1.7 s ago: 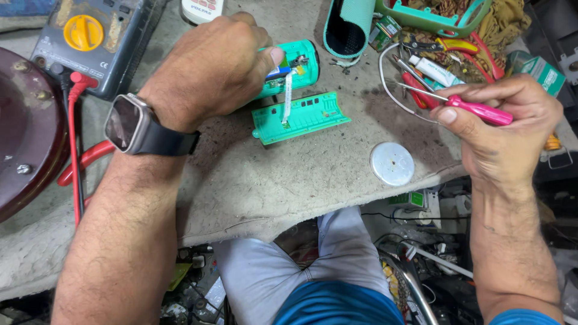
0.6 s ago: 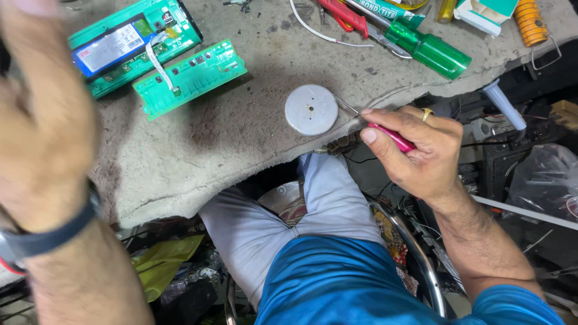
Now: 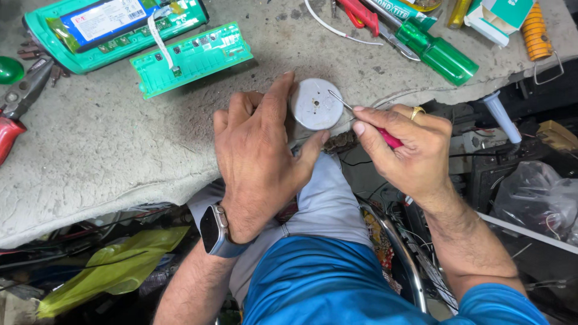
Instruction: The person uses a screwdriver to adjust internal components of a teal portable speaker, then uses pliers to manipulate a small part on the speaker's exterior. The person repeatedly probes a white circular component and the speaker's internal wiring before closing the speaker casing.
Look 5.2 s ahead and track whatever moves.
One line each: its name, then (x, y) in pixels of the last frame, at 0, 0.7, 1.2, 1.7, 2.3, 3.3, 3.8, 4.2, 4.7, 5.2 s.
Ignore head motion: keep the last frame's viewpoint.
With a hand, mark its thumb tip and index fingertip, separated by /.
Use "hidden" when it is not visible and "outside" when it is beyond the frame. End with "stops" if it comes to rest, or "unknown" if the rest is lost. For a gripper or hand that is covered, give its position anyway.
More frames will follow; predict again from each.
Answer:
small pink-handled screwdriver: (372, 126) (367, 123) (379, 110) (378, 118) (372, 121) (365, 123) (372, 130) (418, 141) (378, 150) (359, 152)
white circular component: (316, 104) (316, 104) (317, 104) (317, 105) (318, 105) (317, 105) (317, 105) (316, 104) (313, 118) (315, 119)
left hand: (325, 137)/(289, 72) (318, 137)/(285, 79) (317, 139)/(285, 83) (319, 141)/(286, 84) (319, 141)/(284, 82) (320, 144)/(286, 89) (319, 147)/(284, 93) (323, 154)/(284, 69) (336, 148)/(278, 92) (332, 156)/(273, 98)
right hand: (357, 125)/(358, 108) (356, 133)/(353, 113) (379, 117)/(374, 104) (364, 121)/(361, 106) (367, 130)/(361, 115) (364, 133)/(356, 115) (377, 134)/(356, 125) (398, 139)/(413, 128) (365, 145)/(373, 131) (347, 144)/(347, 130)

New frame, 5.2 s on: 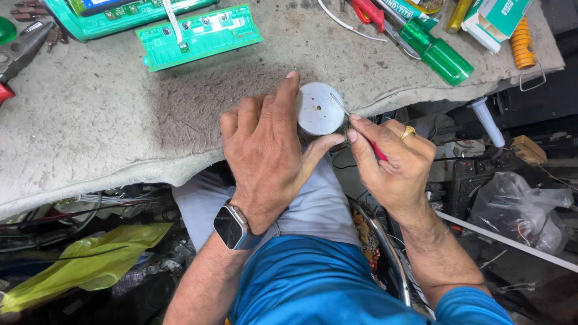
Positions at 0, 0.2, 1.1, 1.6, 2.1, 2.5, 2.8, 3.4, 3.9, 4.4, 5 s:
small pink-handled screwdriver: (366, 138) (363, 137) (374, 128) (362, 125) (455, 64) outside outside outside outside stops
white circular component: (319, 108) (319, 109) (318, 108) (317, 107) (352, 78) (341, 81) stops
teal speaker body with battery: (126, 12) (126, 12) (126, 12) (126, 12) (126, 12) (126, 12) outside outside outside outside outside
left hand: (340, 139)/(290, 74) (332, 139)/(285, 76) (332, 138)/(282, 74) (333, 140)/(281, 73) (360, 120)/(300, 26) (246, 64)/outside outside outside outside outside outside
right hand: (353, 130)/(356, 115) (350, 132)/(352, 117) (361, 123)/(362, 110) (365, 125)/(360, 112) (489, 58)/(463, 62) outside outside outside outside outside outside

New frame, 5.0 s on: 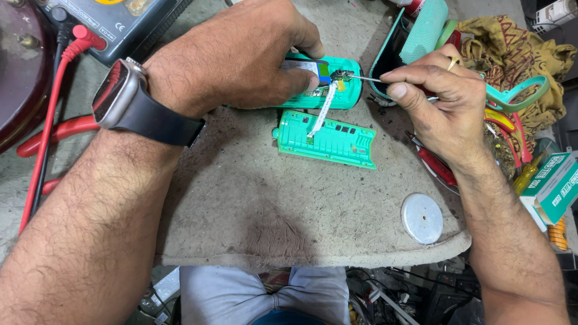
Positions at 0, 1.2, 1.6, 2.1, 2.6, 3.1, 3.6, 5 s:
small pink-handled screwdriver: (390, 82) (390, 86) (389, 86) (389, 86) (385, 88) (385, 88) (390, 89) (453, 78)
left hand: (299, 77)/(306, 52) (303, 76)/(307, 53) (302, 77)/(306, 56) (301, 76)/(306, 54) (300, 76)/(305, 56) (304, 76)/(308, 54) (302, 75)/(311, 54) (312, 80)/(321, 56)
right hand: (387, 87)/(390, 79) (396, 83)/(392, 86) (395, 82)/(392, 85) (396, 82)/(391, 85) (394, 85)/(391, 88) (396, 86)/(389, 85) (400, 85)/(397, 88) (452, 92)/(454, 74)

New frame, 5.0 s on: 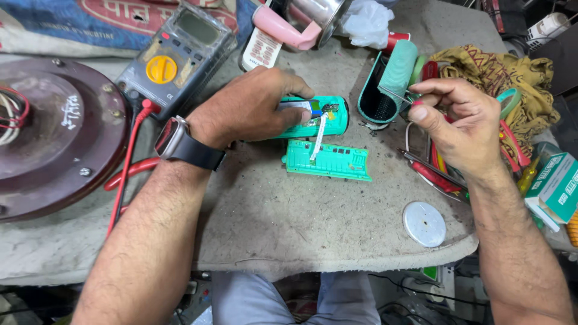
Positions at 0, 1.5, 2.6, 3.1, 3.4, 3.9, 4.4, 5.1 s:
small pink-handled screwdriver: (414, 101) (493, 226) (491, 230) (491, 230) (491, 230) (491, 230) (491, 230) hidden
teal speaker body with battery: (300, 116) (310, 124) (307, 119) (306, 120) (305, 121) (304, 121) (302, 123) (307, 126)
teal speaker cover panel: (327, 160) (327, 160) (327, 160) (327, 160) (327, 160) (327, 160) (327, 160) (311, 147)
left hand: (303, 116)/(309, 99) (315, 123)/(304, 98) (315, 121)/(302, 94) (313, 123)/(299, 97) (313, 122)/(299, 98) (314, 123)/(299, 98) (311, 126)/(295, 99) (303, 138)/(295, 110)
right hand: (413, 112)/(414, 98) (474, 228)/(489, 218) (558, 245)/outside (496, 261)/(548, 255) (452, 285)/(492, 281) (425, 297)/(433, 256) (386, 218)/(393, 201) (363, 152)/(356, 153)

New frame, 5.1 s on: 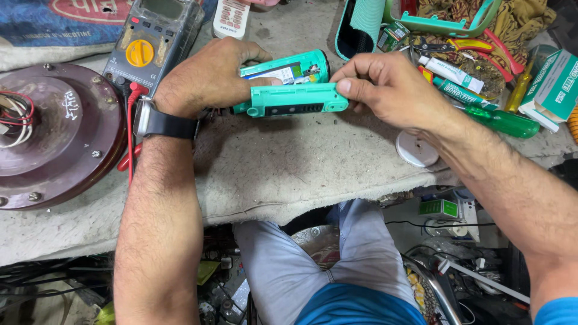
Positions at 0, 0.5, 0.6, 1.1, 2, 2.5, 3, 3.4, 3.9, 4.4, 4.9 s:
teal speaker body with battery: (282, 74) (285, 67) (293, 67) (281, 87) (285, 77) (287, 73) stops
teal speaker cover panel: (296, 99) (297, 89) (301, 90) (288, 76) (286, 75) (287, 73) (289, 75) stops
left hand: (278, 85)/(268, 62) (290, 114)/(281, 37) (287, 133)/(289, 49) (261, 99)/(271, 74) (276, 99)/(278, 68) (277, 96)/(274, 63) (287, 103)/(278, 65) (282, 97)/(277, 63) (289, 98)/(282, 62) (293, 95)/(290, 53) (295, 96)/(292, 59)
right hand: (338, 86)/(333, 91) (330, 72)/(327, 71) (331, 68)/(327, 69) (322, 56)/(323, 46) (324, 91)/(319, 45) (327, 85)/(319, 38) (329, 89)/(321, 46) (347, 95)/(342, 31) (330, 72)/(324, 44) stops

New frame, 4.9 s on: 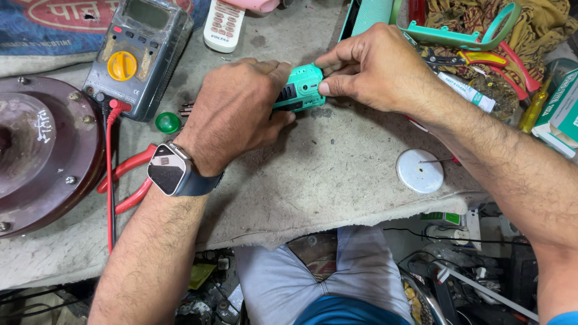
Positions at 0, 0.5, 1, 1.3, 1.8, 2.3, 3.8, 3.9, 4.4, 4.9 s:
teal speaker body with battery: (278, 93) (287, 89) (299, 93) (300, 94) (293, 97) (285, 93) (269, 94) stops
teal speaker cover panel: (287, 89) (297, 85) (304, 89) (305, 90) (302, 92) (297, 90) (303, 88) (303, 88) (307, 87) (309, 86)
red-handled cutting pliers: hidden (431, 122) (431, 122) (431, 122) (424, 121) (533, 80) (369, 135) (367, 135) (364, 139) (375, 139)
large green-handled screwdriver: (517, 144) (517, 144) (517, 144) (517, 144) (477, 129) (475, 133) stops
left hand: (288, 120)/(284, 81) (293, 113)/(291, 67) (308, 119)/(305, 61) (307, 121)/(307, 62) (304, 121)/(305, 69) (302, 116)/(292, 67) (311, 119)/(298, 63) (310, 119)/(299, 63) (315, 116)/(296, 56) (317, 116)/(297, 55)
right hand: (325, 89)/(318, 63) (487, 67)/(483, 36) (531, 170)/(560, 158) (539, 164)/(546, 158) (443, 136)/(456, 125) (475, 97)/(491, 78) (344, 127)/(362, 120) (342, 128)/(360, 121) (342, 131)/(357, 123) (354, 131)/(370, 124)

